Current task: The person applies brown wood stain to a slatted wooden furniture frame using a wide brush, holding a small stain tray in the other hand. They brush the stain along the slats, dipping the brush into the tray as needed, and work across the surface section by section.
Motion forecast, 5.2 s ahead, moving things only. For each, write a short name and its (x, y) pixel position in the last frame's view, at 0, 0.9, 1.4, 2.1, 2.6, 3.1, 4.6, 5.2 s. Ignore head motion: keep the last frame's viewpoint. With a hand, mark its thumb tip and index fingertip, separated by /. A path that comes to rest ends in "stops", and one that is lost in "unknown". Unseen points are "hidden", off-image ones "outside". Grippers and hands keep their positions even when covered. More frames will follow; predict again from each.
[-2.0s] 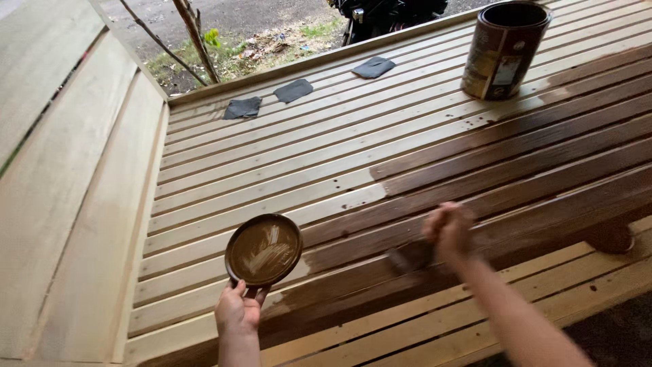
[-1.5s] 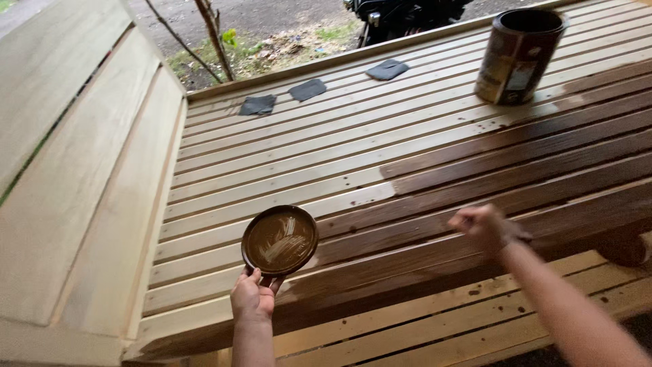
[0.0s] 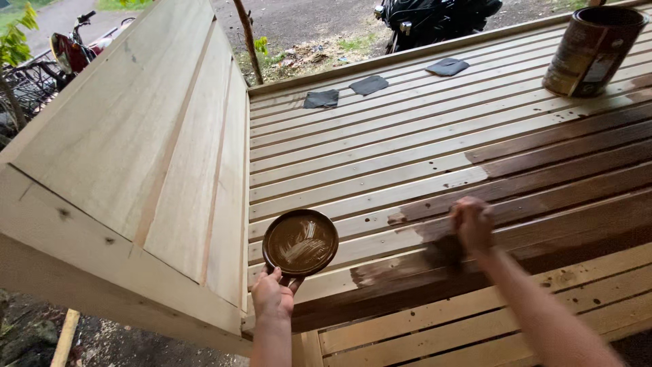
round lid tray of brown stain: (301, 243) (298, 242) (295, 243) (299, 238) (296, 233) (298, 233) (419, 183) (376, 196)
wide paint brush: (453, 243) (460, 239) (358, 263) (420, 234) (432, 221) (376, 239) (468, 168) (506, 139)
left hand: (277, 270)/(271, 262) (276, 266)/(272, 258) (272, 267)/(269, 259) (275, 261)/(269, 255) (273, 256)/(269, 248) (276, 256)/(271, 249) (407, 203)/(395, 200) (363, 219)/(351, 223)
right hand: (460, 198)/(461, 219) (456, 202)/(459, 223) (349, 237)/(352, 259) (377, 231)/(387, 236) (431, 187)/(433, 201) (340, 235)/(352, 243) (482, 176)/(479, 172) (502, 122)/(508, 128)

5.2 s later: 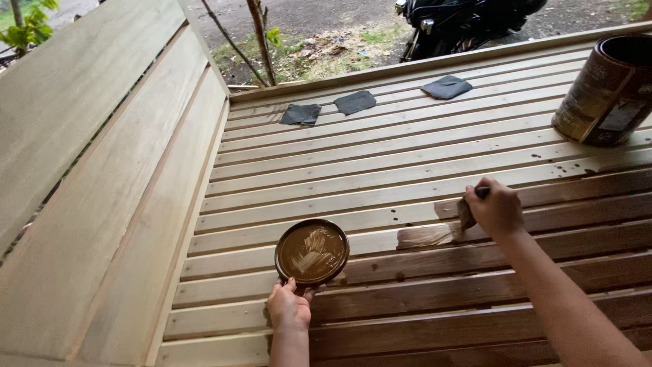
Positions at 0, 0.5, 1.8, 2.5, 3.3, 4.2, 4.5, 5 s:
round lid tray of brown stain: (312, 253) (292, 247) (288, 247) (291, 249) (291, 252) (311, 246) stops
wide paint brush: (470, 207) (425, 215) (372, 255) (388, 284) (452, 290) (384, 304) (543, 277) (462, 294)
left hand: (287, 283)/(280, 280) (267, 276)/(262, 271) (260, 273)/(262, 263) (263, 272)/(264, 262) (261, 277)/(264, 266) (282, 273)/(282, 262) (286, 277)/(286, 266) (288, 277)/(288, 266)
right hand: (466, 186)/(475, 193) (394, 212)/(405, 220) (375, 229)/(379, 240) (381, 262)/(385, 274) (436, 269)/(441, 270) (381, 300)/(388, 303) (548, 283)/(547, 276) (470, 303)/(468, 294)

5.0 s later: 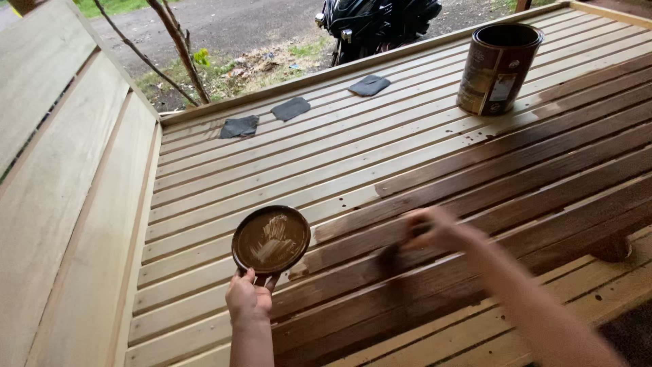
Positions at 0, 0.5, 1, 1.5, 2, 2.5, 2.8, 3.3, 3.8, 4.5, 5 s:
round lid tray of brown stain: (271, 241) (264, 242) (268, 240) (250, 252) (184, 280) (189, 276) (190, 272) (192, 268) (204, 260) (268, 234) (390, 205)
wide paint brush: (401, 247) (432, 221) (362, 250) (410, 217) (243, 274) (389, 207) (283, 245) (360, 204) (277, 219) (424, 171) (418, 178)
left hand: (249, 272)/(247, 264) (241, 276)/(238, 266) (245, 273)/(244, 264) (229, 286)/(228, 275) (160, 318)/(160, 308) (162, 311)/(165, 301) (164, 305)/(165, 297) (165, 302)/(162, 300) (177, 291)/(176, 285) (246, 253)/(245, 242) (365, 227)/(362, 216)
right hand: (409, 252)/(406, 246) (434, 217)/(437, 210) (371, 247)/(371, 242) (395, 203)/(399, 197) (243, 258)/(249, 262) (381, 185)/(385, 191) (274, 228)/(281, 233) (358, 175)/(364, 183) (275, 207)/(281, 209) (431, 155)/(437, 164) (427, 185)/(427, 178)

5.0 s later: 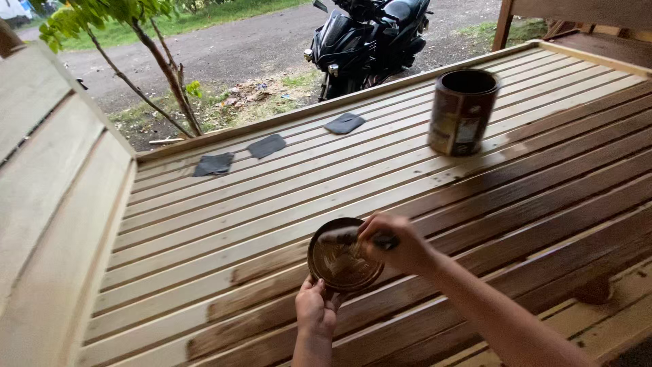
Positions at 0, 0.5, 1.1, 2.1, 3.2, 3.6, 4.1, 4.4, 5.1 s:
round lid tray of brown stain: (345, 255) (383, 250) (401, 237) (382, 223) (379, 226) (377, 233) (363, 236) (355, 240) (385, 219)
wide paint brush: (357, 238) (435, 252) (455, 218) (467, 163) (472, 233) (466, 245) (442, 234) (439, 244) (440, 173)
left hand: (317, 279)/(318, 266) (361, 276)/(357, 264) (380, 257)/(375, 247) (376, 248)/(365, 246) (369, 253)/(359, 248) (365, 260)/(358, 251) (350, 265)/(343, 260) (340, 267)/(337, 257) (373, 240)/(367, 232)
right hand: (366, 245)/(365, 238) (439, 255)/(444, 248) (468, 206)/(465, 206) (470, 149)/(473, 149) (475, 214)/(481, 222) (473, 227)/(478, 233) (449, 212)/(454, 219) (443, 221)/(447, 225) (451, 159)/(455, 165)

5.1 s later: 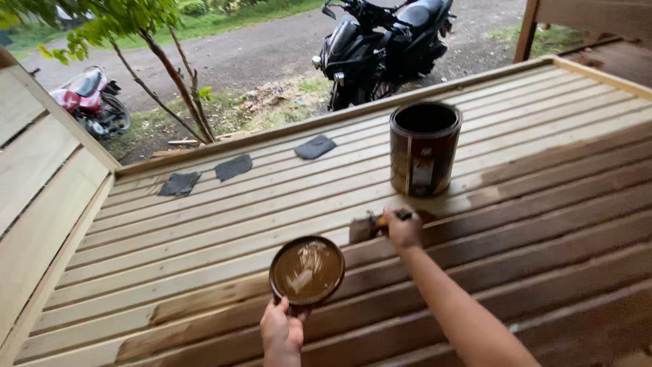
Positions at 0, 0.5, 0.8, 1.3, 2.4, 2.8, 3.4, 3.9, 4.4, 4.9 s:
round lid tray of brown stain: (307, 271) (361, 252) (367, 250) (352, 248) (366, 245) (370, 238) (360, 240) (381, 237) (402, 225) (399, 234)
wide paint brush: (376, 223) (536, 180) (472, 195) (453, 213) (486, 202) (490, 205) (463, 209) (520, 190) (439, 194) (465, 194)
left hand: (284, 297)/(284, 284) (345, 280)/(339, 272) (351, 278)/(344, 268) (336, 276)/(332, 269) (349, 270)/(341, 263) (353, 263)/(348, 255) (344, 266)/(339, 258) (365, 260)/(358, 252) (379, 247)/(375, 236) (377, 256)/(373, 247)
right hand: (388, 208)/(395, 214) (541, 161)/(550, 169) (472, 189)/(470, 195) (453, 206)/(442, 203) (472, 209)/(473, 206) (488, 221)/(491, 217) (461, 207)/(465, 208) (514, 180)/(519, 180) (437, 205)/(446, 199) (483, 186)/(481, 180)

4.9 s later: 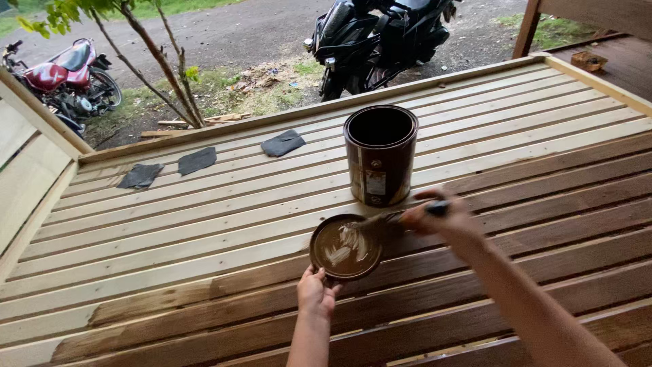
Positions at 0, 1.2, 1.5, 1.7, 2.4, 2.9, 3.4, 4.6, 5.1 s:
round lid tray of brown stain: (346, 247) (318, 253) (323, 254) (308, 261) (321, 256) (321, 252) (327, 251) (267, 271) (213, 284)
wide paint brush: (397, 219) (455, 208) (507, 195) (441, 213) (480, 211) (475, 224) (476, 224) (381, 236) (295, 245)
left hand: (320, 270)/(319, 258) (296, 281)/(292, 270) (299, 284)/(297, 272) (285, 290)/(283, 278) (297, 284)/(295, 273) (298, 280)/(295, 268) (305, 279)/(302, 268) (244, 301)/(241, 290) (187, 318)/(187, 309)
right hand: (416, 213)/(417, 205) (461, 192)/(469, 199) (499, 180)/(509, 180) (417, 216)/(428, 212) (488, 196)/(495, 199) (462, 212)/(470, 215) (489, 207)/(486, 217) (375, 230)/(377, 236) (297, 246)/(300, 245)

